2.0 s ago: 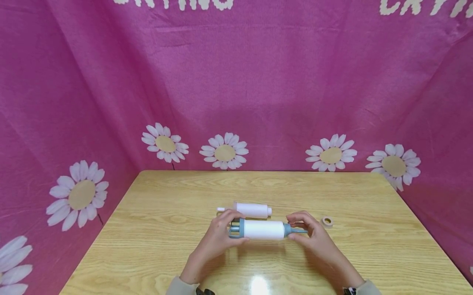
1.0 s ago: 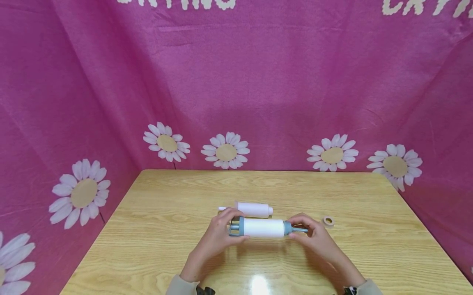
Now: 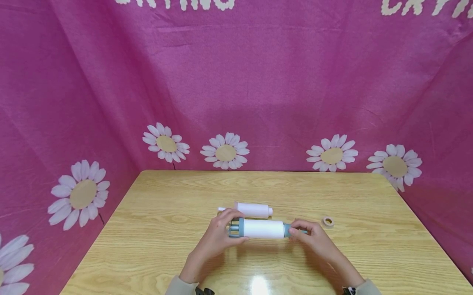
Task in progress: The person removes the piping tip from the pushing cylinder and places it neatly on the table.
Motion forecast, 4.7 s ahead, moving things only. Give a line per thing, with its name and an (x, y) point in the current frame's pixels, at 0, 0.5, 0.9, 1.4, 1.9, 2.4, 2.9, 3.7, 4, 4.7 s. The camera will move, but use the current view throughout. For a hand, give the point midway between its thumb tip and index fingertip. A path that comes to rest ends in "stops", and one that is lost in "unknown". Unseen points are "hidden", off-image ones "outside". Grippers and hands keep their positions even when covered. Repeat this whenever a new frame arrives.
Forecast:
white piping cylinder with blue collar: (257, 229) (256, 225) (254, 226) (252, 228) (249, 229) (243, 230) (242, 231) (238, 231) (241, 236) (241, 236)
blue piping tip: (299, 231) (297, 229) (297, 229) (302, 233) (302, 233) (302, 234) (302, 234) (302, 234) (300, 233) (287, 231)
left hand: (249, 224) (248, 223) (248, 223) (247, 222) (245, 224) (243, 227) (241, 229) (241, 227) (246, 223) (264, 225)
right hand: (289, 227) (287, 224) (287, 224) (293, 225) (294, 226) (293, 226) (293, 227) (293, 226) (291, 226) (279, 224)

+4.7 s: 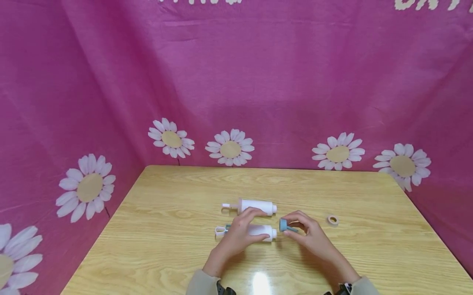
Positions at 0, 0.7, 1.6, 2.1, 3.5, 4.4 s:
blue piping tip: (292, 229) (287, 228) (285, 225) (273, 225) (273, 226) (270, 222)
left hand: (269, 222) (281, 223) (278, 220) (279, 223) (277, 221) (272, 220)

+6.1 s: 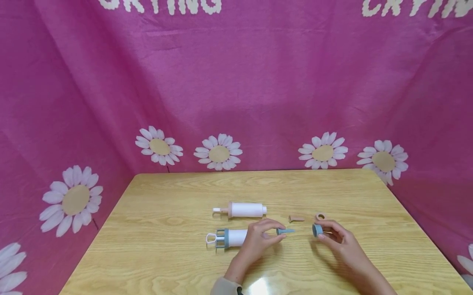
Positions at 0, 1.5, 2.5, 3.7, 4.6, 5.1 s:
blue screw ring: (317, 230) (334, 232) (335, 239) stops
blue piping tip: (285, 231) (297, 234) (297, 234) (303, 237) stops
left hand: (287, 228) (299, 231) (299, 232) (304, 237) stops
right hand: (316, 224) (331, 227) (330, 235) stops

